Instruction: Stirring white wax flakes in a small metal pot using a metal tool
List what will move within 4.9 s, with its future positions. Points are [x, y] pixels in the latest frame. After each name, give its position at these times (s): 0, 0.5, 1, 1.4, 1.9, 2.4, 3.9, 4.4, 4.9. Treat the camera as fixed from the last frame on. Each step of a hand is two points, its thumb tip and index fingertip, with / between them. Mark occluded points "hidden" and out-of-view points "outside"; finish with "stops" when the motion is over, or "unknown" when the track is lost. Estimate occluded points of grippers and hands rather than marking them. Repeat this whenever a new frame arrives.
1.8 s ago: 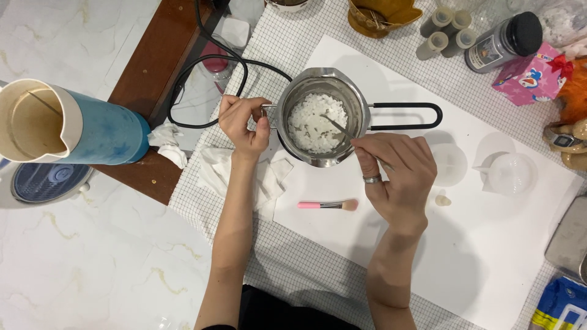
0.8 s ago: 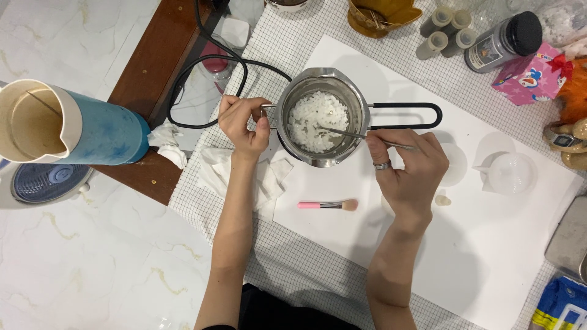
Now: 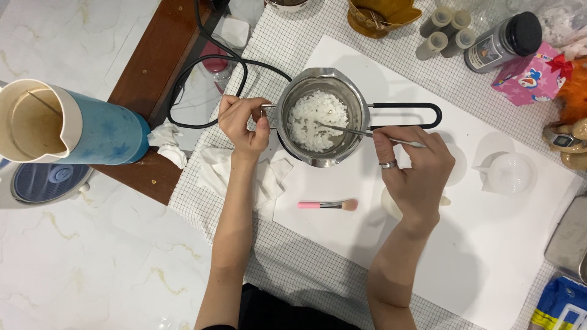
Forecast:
right hand: [377, 131]/[378, 133] [377, 132]/[379, 134] [377, 135]/[378, 135] [376, 132]/[381, 135] [375, 131]/[382, 137] [376, 132]/[383, 141] [368, 138]/[372, 144] [368, 143]/[368, 144] [366, 141]/[366, 140]

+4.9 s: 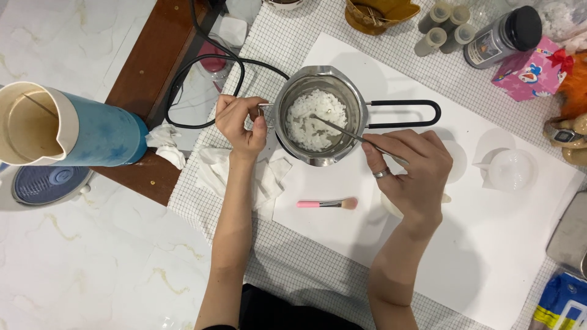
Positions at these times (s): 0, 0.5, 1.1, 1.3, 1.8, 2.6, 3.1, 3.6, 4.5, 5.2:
thin metal stirring tool: [360, 139] [357, 140] [358, 136] [353, 136] [352, 135] [352, 132] [348, 131] [350, 130] [342, 139] [337, 134]
right hand: [364, 140]/[364, 138] [360, 138]/[371, 146] [363, 136]/[367, 138] [356, 136]/[364, 141] [352, 136]/[359, 137] [357, 136]/[359, 133] [354, 135]/[355, 133] [355, 135]/[355, 132] [349, 142]/[350, 140] [347, 144]/[344, 138]

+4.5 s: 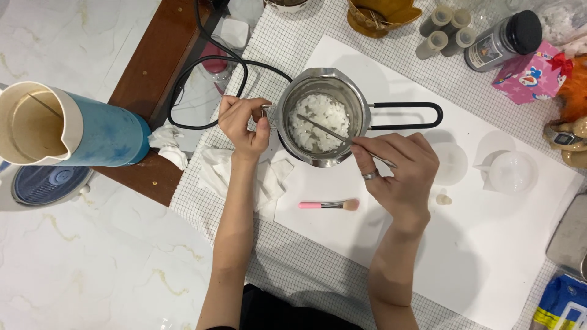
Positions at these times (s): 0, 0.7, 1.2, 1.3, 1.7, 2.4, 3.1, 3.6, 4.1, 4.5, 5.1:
thin metal stirring tool: [346, 140] [341, 136] [337, 145] [338, 141] [344, 129] [348, 128] [346, 128] [341, 126] [338, 132] [335, 128] [334, 128]
right hand: [352, 143]/[353, 142] [350, 145]/[348, 139] [345, 151]/[342, 149] [346, 147]/[342, 145] [349, 139]/[344, 135] [352, 142]/[349, 138] [348, 142]/[347, 137] [345, 143]/[342, 138] [340, 147]/[337, 142] stops

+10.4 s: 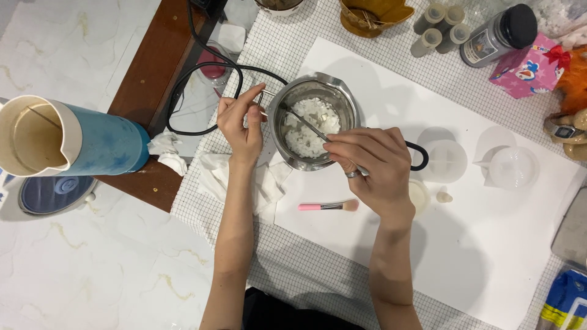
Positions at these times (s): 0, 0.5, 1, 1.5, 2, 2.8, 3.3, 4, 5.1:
small steel melting pot with black handle: [315, 122] [315, 122] [315, 122] [314, 122] [314, 121] [312, 122] [315, 122] [352, 118] [344, 114]
thin metal stirring tool: [325, 138] [325, 140] [324, 147] [324, 150] [328, 152] [353, 152] [357, 155] [411, 153] [405, 155]
left hand: [255, 107]/[263, 85] [254, 107]/[263, 85] [255, 108]/[263, 85] [254, 107]/[264, 85] [253, 106]/[264, 85] [258, 141]/[260, 123] [250, 164]/[250, 140] [327, 157]/[294, 152] [300, 152]/[290, 129]
right hand: [330, 150]/[325, 152] [331, 152]/[326, 153] [328, 156]/[324, 160] [330, 157]/[326, 161] [335, 161]/[330, 163] [362, 155]/[359, 155] [375, 160]/[369, 157] [431, 157]/[410, 161] [420, 156]/[405, 161]

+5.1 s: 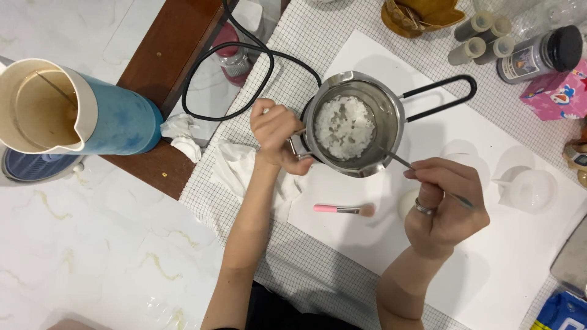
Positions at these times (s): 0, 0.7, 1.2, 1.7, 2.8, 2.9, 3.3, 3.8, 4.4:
small steel melting pot with black handle: [354, 124] [338, 125] [327, 126] stops
thin metal stirring tool: [418, 171] [379, 170] [339, 162] [348, 167] [355, 145] [361, 145] [364, 141] [375, 146] [370, 153]
left hand: [307, 163]/[297, 137] [263, 112]/[268, 79] [267, 112]/[271, 88] [263, 115]/[266, 90] [263, 118]/[267, 99] [264, 118]/[266, 100] [265, 118]/[265, 100] [259, 111]/[266, 101] [262, 111]/[264, 103]
right hand: [435, 174]/[418, 177] [380, 177]/[383, 174] [346, 172]/[342, 171] [354, 171]/[352, 169] [361, 157]/[357, 155] [368, 155]/[364, 152] [368, 152]/[364, 149] [382, 156]/[380, 151] [378, 157]/[374, 156]

